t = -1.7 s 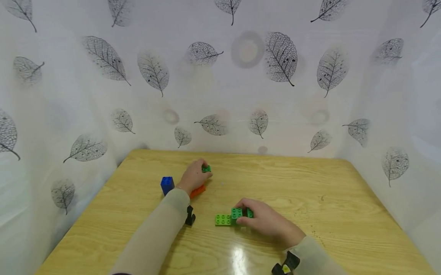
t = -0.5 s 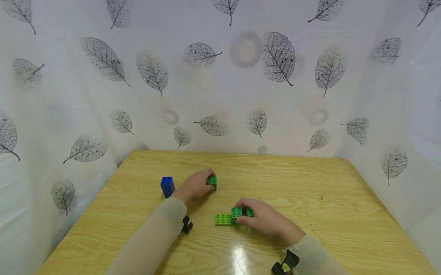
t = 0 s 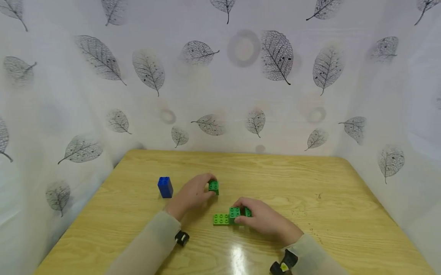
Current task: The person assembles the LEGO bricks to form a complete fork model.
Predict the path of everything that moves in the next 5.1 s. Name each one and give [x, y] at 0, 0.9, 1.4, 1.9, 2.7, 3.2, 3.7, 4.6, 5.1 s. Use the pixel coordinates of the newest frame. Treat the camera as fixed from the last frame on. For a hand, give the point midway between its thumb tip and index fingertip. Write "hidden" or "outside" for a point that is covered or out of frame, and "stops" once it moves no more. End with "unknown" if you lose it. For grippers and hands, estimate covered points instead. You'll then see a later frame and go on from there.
green square brick: [214, 187] [217, 214] stops
left hand: [216, 187] [220, 216] [220, 219] [221, 219] [223, 214] [222, 215] [222, 215] [222, 213] [208, 193]

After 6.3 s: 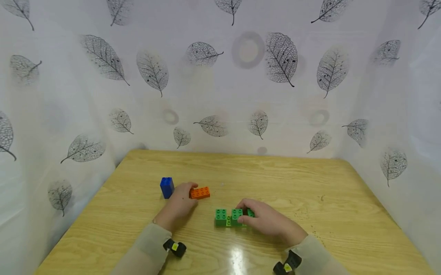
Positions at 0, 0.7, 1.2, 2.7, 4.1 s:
green square brick: [220, 217] [221, 217] [222, 220] [221, 207] [217, 212]
orange rectangular brick: [200, 192] [207, 198] [217, 205] [232, 224] [232, 224]
left hand: [197, 193] [204, 201] [215, 207] [225, 207] [222, 215]

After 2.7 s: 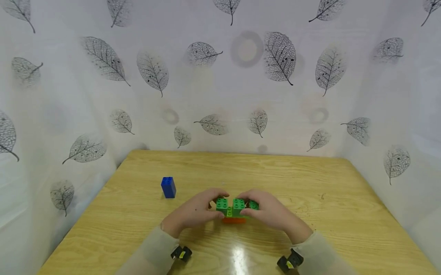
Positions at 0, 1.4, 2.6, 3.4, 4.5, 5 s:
left hand: [227, 205] [224, 213] [230, 211] [224, 211] [225, 210] [206, 191]

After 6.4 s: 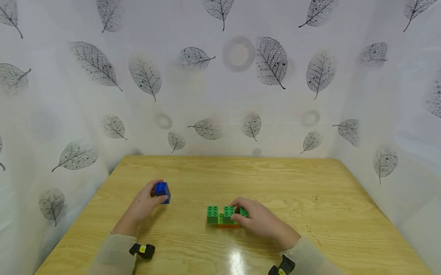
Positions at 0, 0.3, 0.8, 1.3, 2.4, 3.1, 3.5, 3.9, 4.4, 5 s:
green square brick: [212, 214] [212, 214] [213, 214] [215, 209] [219, 196] [220, 196] [220, 195] [221, 199] [219, 202] [219, 204]
lime plate with two green bricks: [229, 215] [229, 216] [229, 216] [231, 211] [238, 201] [239, 200] [239, 200] [239, 201] [237, 203] [237, 205]
orange rectangular brick: [229, 226] [229, 226] [229, 226] [231, 222] [235, 211] [236, 211] [236, 210] [237, 212] [236, 214] [236, 216]
tall blue brick: [163, 192] [162, 193] [164, 193] [174, 195] [217, 216] [236, 222] stops
left hand: [163, 188] [163, 188] [164, 189] [173, 193] [221, 211] [233, 211] [226, 198] [231, 198] [228, 202] [228, 204]
right hand: [230, 212] [229, 212] [230, 214] [232, 209] [238, 198] [239, 197] [239, 197] [239, 198] [238, 201] [238, 202]

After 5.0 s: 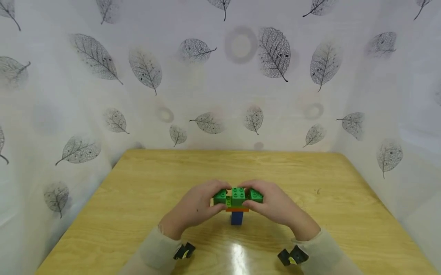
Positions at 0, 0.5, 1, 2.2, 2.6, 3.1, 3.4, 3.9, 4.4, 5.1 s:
green square brick: [220, 197] [220, 197] [220, 197] [224, 199] [223, 201] [223, 200] [224, 200] [223, 195] [223, 183] [223, 182]
lime plate with two green bricks: [238, 199] [238, 199] [238, 199] [242, 200] [241, 202] [241, 202] [241, 202] [241, 199] [240, 186] [238, 186]
orange rectangular brick: [237, 209] [238, 209] [237, 210] [241, 212] [240, 213] [241, 213] [241, 213] [240, 210] [239, 198] [238, 196]
left hand: [229, 198] [230, 198] [230, 198] [234, 199] [233, 202] [233, 201] [233, 200] [231, 195] [226, 184] [224, 184]
right hand: [239, 196] [240, 196] [240, 197] [245, 200] [245, 205] [245, 202] [244, 202] [245, 193] [249, 185] [248, 187]

